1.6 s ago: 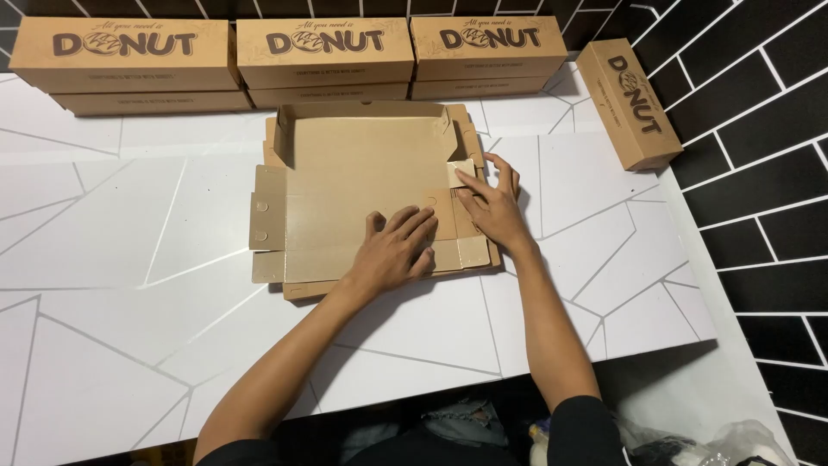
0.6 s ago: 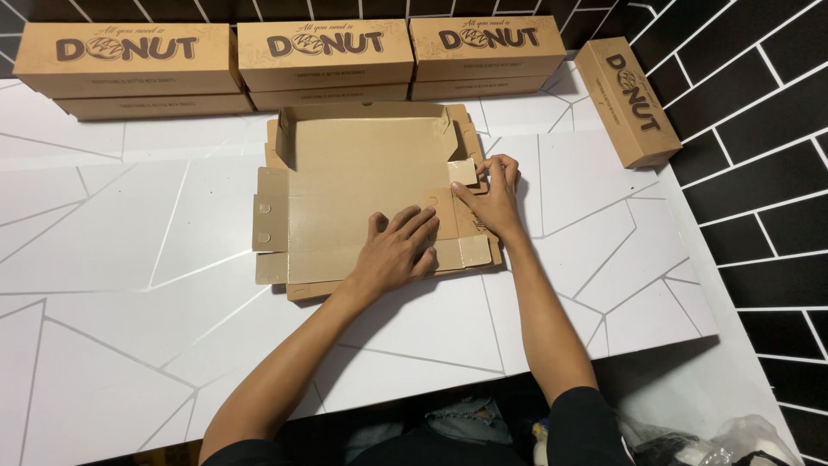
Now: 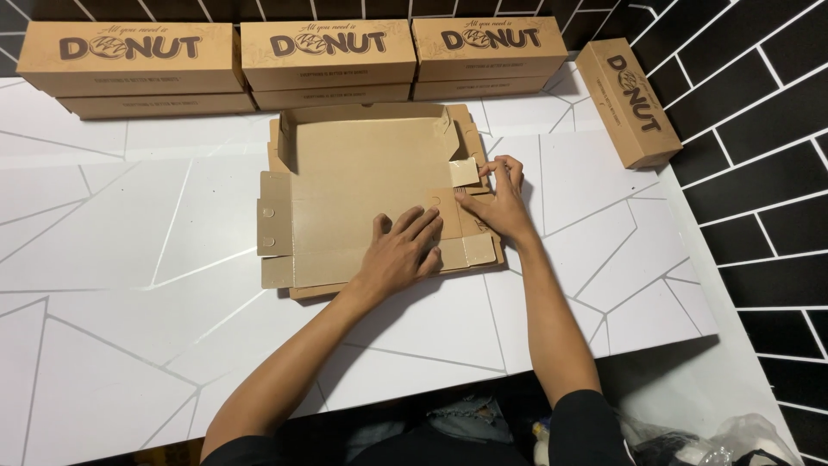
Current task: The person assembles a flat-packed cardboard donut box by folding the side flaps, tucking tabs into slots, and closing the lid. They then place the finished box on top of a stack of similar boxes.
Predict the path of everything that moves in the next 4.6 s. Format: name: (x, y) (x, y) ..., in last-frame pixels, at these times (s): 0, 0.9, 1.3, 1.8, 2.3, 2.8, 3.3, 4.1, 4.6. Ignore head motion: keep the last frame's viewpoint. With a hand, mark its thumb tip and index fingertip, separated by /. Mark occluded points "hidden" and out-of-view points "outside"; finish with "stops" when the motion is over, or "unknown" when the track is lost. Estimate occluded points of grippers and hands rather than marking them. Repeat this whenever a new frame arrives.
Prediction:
right hand: (454, 200)/(483, 178) (454, 188)/(485, 171) (452, 243)/(477, 191) (451, 208)/(487, 176) (454, 192)/(489, 172) (454, 234)/(487, 186) (454, 224)/(488, 183) (456, 236)/(488, 188) (451, 203)/(490, 172)

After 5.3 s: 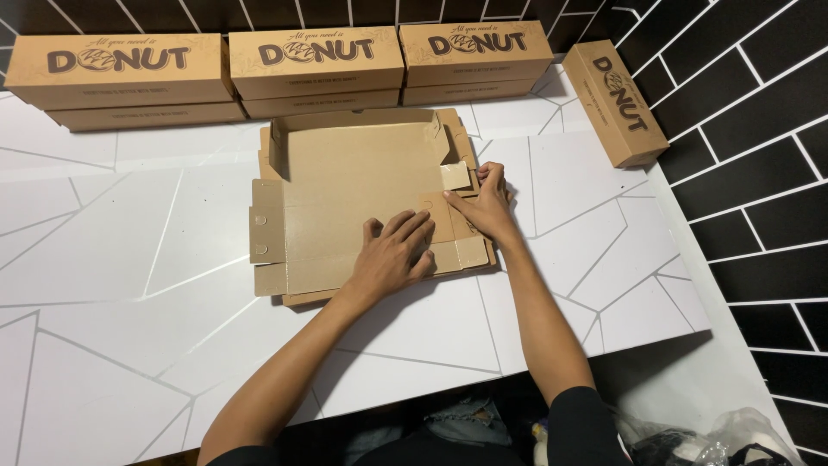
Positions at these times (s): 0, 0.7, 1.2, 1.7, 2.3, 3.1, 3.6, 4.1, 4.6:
right hand: (442, 195)/(480, 173) (443, 197)/(480, 172) (445, 214)/(482, 178) (447, 230)/(479, 182) (440, 203)/(482, 172) (444, 207)/(490, 159) (442, 208)/(489, 162) (444, 237)/(484, 165) (443, 192)/(488, 155)

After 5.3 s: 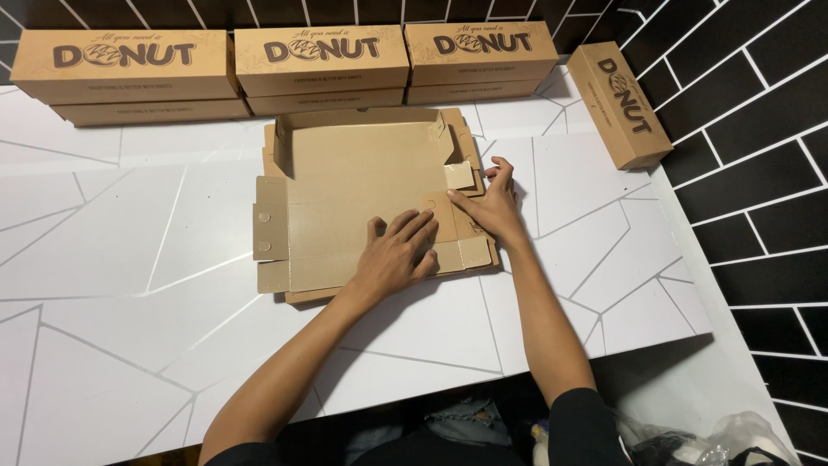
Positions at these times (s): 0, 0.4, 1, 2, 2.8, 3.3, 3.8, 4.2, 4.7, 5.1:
right hand: (448, 196)/(493, 160) (444, 214)/(485, 163) (444, 192)/(486, 169) (444, 199)/(481, 176) (446, 191)/(479, 176) (451, 241)/(476, 185) (445, 214)/(480, 177) (440, 217)/(476, 179) (446, 232)/(479, 180) (441, 195)/(480, 172)

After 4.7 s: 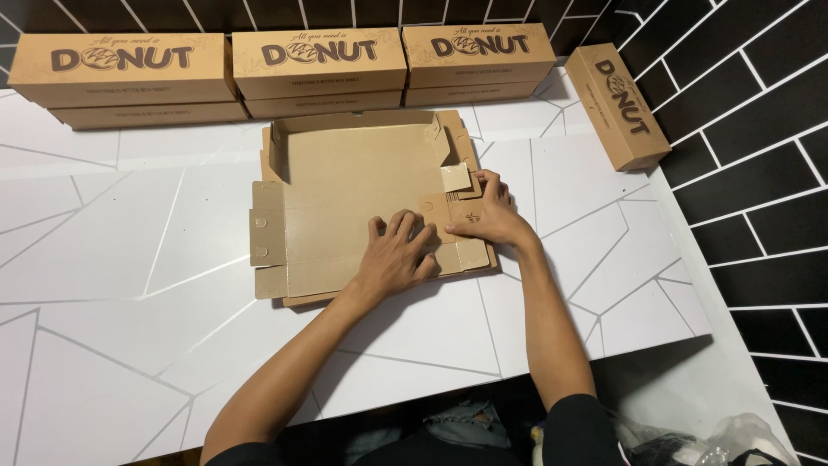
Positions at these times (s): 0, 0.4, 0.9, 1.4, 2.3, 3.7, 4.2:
right hand: (445, 235)/(477, 183) (440, 198)/(478, 174) (447, 244)/(474, 185) (442, 202)/(480, 174) (441, 204)/(474, 174) (442, 194)/(479, 181) (451, 241)/(477, 192)

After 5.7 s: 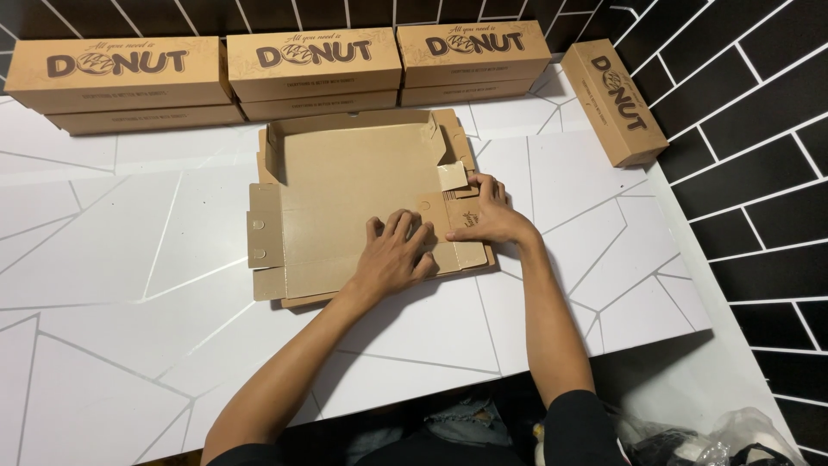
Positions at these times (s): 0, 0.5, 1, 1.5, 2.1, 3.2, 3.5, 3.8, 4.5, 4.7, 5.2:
right hand: (447, 241)/(472, 188) (437, 212)/(474, 178) (438, 193)/(478, 175) (447, 241)/(478, 195) (437, 197)/(475, 183) (446, 241)/(474, 197) (439, 200)/(478, 186) (442, 219)/(478, 192) (439, 204)/(476, 187) (447, 240)/(474, 196) (438, 195)/(475, 186)

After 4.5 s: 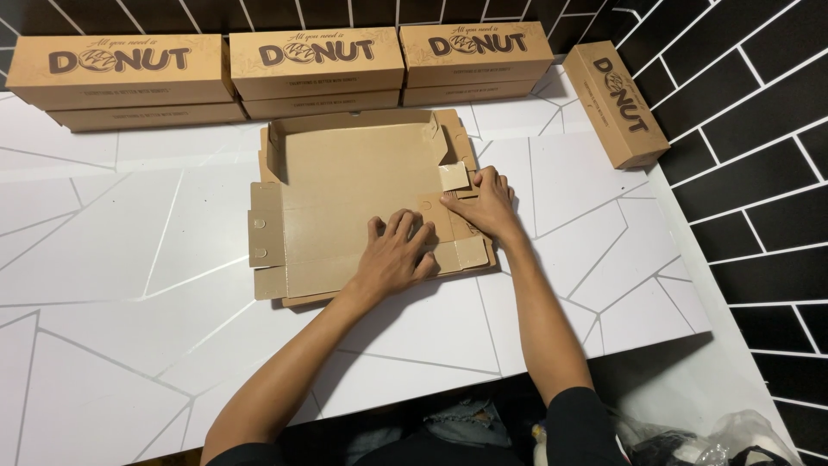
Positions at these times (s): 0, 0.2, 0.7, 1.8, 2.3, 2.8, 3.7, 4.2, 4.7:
left hand: (428, 256)/(431, 229) (428, 256)/(431, 230) (429, 256)/(430, 230) (428, 255)/(430, 230) (428, 256)/(420, 230) (425, 258)/(450, 226) (439, 284)/(444, 230) (444, 282)/(436, 238) (438, 269)/(432, 243)
right hand: (440, 205)/(477, 188) (447, 240)/(475, 197) (439, 195)/(476, 186) (449, 241)/(478, 196) (449, 193)/(477, 186) (475, 243)/(480, 253) (468, 237)/(477, 219) (465, 230)/(464, 221) (479, 225)/(471, 210)

